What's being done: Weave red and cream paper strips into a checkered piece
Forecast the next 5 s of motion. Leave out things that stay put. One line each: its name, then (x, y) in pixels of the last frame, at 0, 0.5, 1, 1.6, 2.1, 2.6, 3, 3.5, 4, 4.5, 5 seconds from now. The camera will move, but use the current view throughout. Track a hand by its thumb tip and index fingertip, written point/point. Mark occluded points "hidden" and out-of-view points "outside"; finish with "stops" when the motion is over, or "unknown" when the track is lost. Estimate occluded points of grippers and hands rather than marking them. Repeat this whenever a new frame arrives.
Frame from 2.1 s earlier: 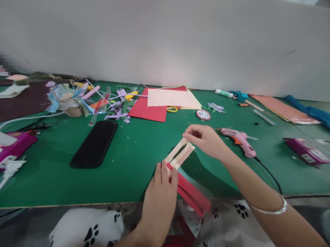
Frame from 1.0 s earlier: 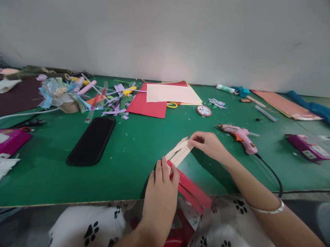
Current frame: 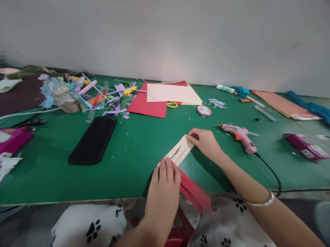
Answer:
red and cream woven paper strips: (175, 165) (176, 165) (175, 165) (175, 165) (175, 167) (169, 164) (165, 158) (174, 162) stops
left hand: (172, 178)/(174, 166) (173, 178)/(175, 165) (172, 178)/(174, 165) (168, 176)/(173, 165) (169, 163)/(160, 156) (160, 159)/(160, 155) (159, 152)/(162, 155) (169, 163)/(170, 169) stops
right hand: (188, 137)/(188, 140) (187, 136)/(187, 139) (186, 136)/(187, 139) (194, 128)/(194, 131) (204, 131)/(201, 136) (207, 132)/(204, 133) (205, 143)/(206, 135) (187, 162)/(184, 152) (182, 163)/(181, 159) (184, 161)/(183, 162) (184, 159)/(182, 159)

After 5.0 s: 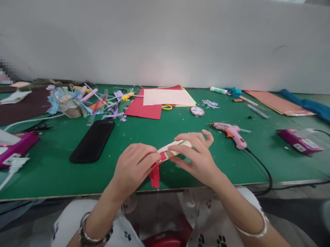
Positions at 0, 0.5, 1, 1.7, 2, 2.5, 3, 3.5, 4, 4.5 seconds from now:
right hand: (171, 152)/(170, 153) (171, 152)/(170, 156) (170, 154)/(169, 157) (173, 150)/(173, 155) (175, 150)/(175, 153) (174, 151)/(173, 153) (173, 152)/(173, 156) (174, 151)/(176, 155) (176, 148)/(177, 153) (177, 147)/(177, 154)

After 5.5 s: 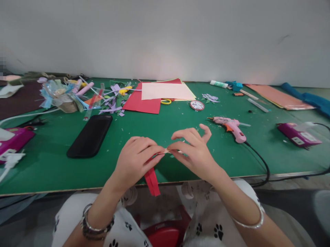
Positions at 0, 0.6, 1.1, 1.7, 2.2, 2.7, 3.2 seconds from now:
left hand: (162, 152)/(162, 152) (163, 152)/(161, 154) (162, 153)/(161, 155) (159, 152)/(159, 155) (155, 147)/(156, 150) (152, 144)/(152, 148) (153, 145)/(151, 145)
right hand: (170, 146)/(170, 151) (168, 148)/(168, 152) (171, 146)/(172, 150) (175, 142)/(176, 148) (181, 138)/(181, 143) (182, 136)/(184, 142) (185, 133)/(188, 138)

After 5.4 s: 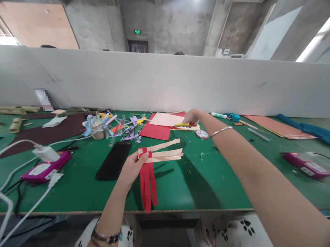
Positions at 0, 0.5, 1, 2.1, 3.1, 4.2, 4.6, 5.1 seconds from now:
red and cream woven paper strips: (150, 158) (139, 150) (144, 147) (155, 151) (155, 151) (154, 151) (147, 151) (148, 145)
scissors with yellow and red handles: (181, 126) (197, 130) (179, 174) (180, 179) (180, 180) (189, 165) (204, 157) (203, 159)
left hand: (151, 152)/(152, 152) (139, 144)/(138, 151) (144, 142)/(144, 147) (151, 146)/(152, 146) (152, 147)/(154, 148) (152, 145)/(152, 143) (145, 142)/(143, 145) (149, 144)/(144, 145)
right hand: (179, 119)/(182, 119) (191, 140)/(196, 146) (174, 190)/(183, 183) (178, 186)/(183, 185) (176, 188)/(183, 193) (187, 167)/(187, 177) (202, 155)/(197, 167) (198, 160)/(195, 169)

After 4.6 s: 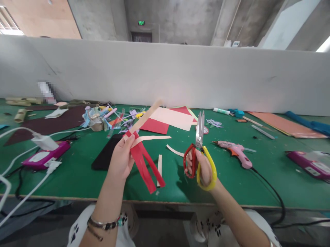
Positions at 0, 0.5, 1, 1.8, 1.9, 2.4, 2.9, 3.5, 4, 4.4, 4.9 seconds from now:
red and cream woven paper strips: (139, 143) (140, 136) (142, 133) (148, 133) (147, 134) (147, 136) (147, 137) (149, 137) (149, 137) (147, 137) (146, 135)
scissors with yellow and red handles: (199, 151) (198, 153) (175, 174) (178, 170) (178, 170) (177, 173) (179, 167) (178, 169) (178, 170) (177, 169) (188, 155)
left hand: (138, 134)/(136, 136) (141, 135)/(137, 136) (144, 134)/(140, 137) (148, 135)/(147, 139) (149, 136)/(148, 141) (149, 139)/(153, 142) (148, 139)/(153, 145) (150, 139)/(154, 142) (152, 138)/(154, 146) (152, 138)/(152, 145) (150, 140)/(148, 139)
right hand: (196, 148)/(191, 161) (192, 154)/(190, 163) (167, 187)/(180, 181) (169, 178)/(178, 170) (169, 178)/(178, 171) (168, 175)/(179, 176) (173, 169)/(180, 165) (171, 172)/(181, 172) (171, 171)/(181, 177) (170, 173)/(183, 179) (182, 162)/(188, 167)

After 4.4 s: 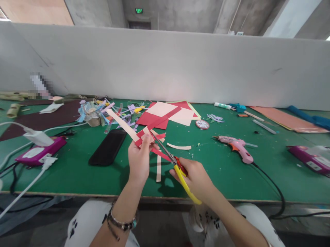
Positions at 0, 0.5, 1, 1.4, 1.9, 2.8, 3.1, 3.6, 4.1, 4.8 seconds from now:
red and cream woven paper strips: (145, 132) (144, 130) (146, 105) (141, 98) (154, 116) (155, 113) (160, 120) (161, 120) (156, 118) (162, 118)
scissors with yellow and red handles: (176, 165) (188, 150) (193, 150) (212, 138) (209, 141) (206, 146) (200, 157) (201, 160) (201, 159) (198, 160)
left hand: (150, 133)/(151, 140) (148, 135)/(147, 134) (146, 107)/(142, 107) (141, 93)/(136, 88) (154, 112)/(141, 122) (153, 107)/(154, 112) (161, 118)/(155, 120) (159, 119)/(149, 127) (154, 117)/(150, 120) (159, 119)/(151, 124)
right hand: (170, 169)/(183, 174) (182, 157)/(188, 163) (191, 158)/(196, 163) (209, 138)/(203, 149) (205, 142)/(200, 150) (201, 152)/(205, 159) (197, 167)/(204, 167) (194, 172)/(201, 164) (194, 171)/(202, 164) (190, 170)/(199, 164)

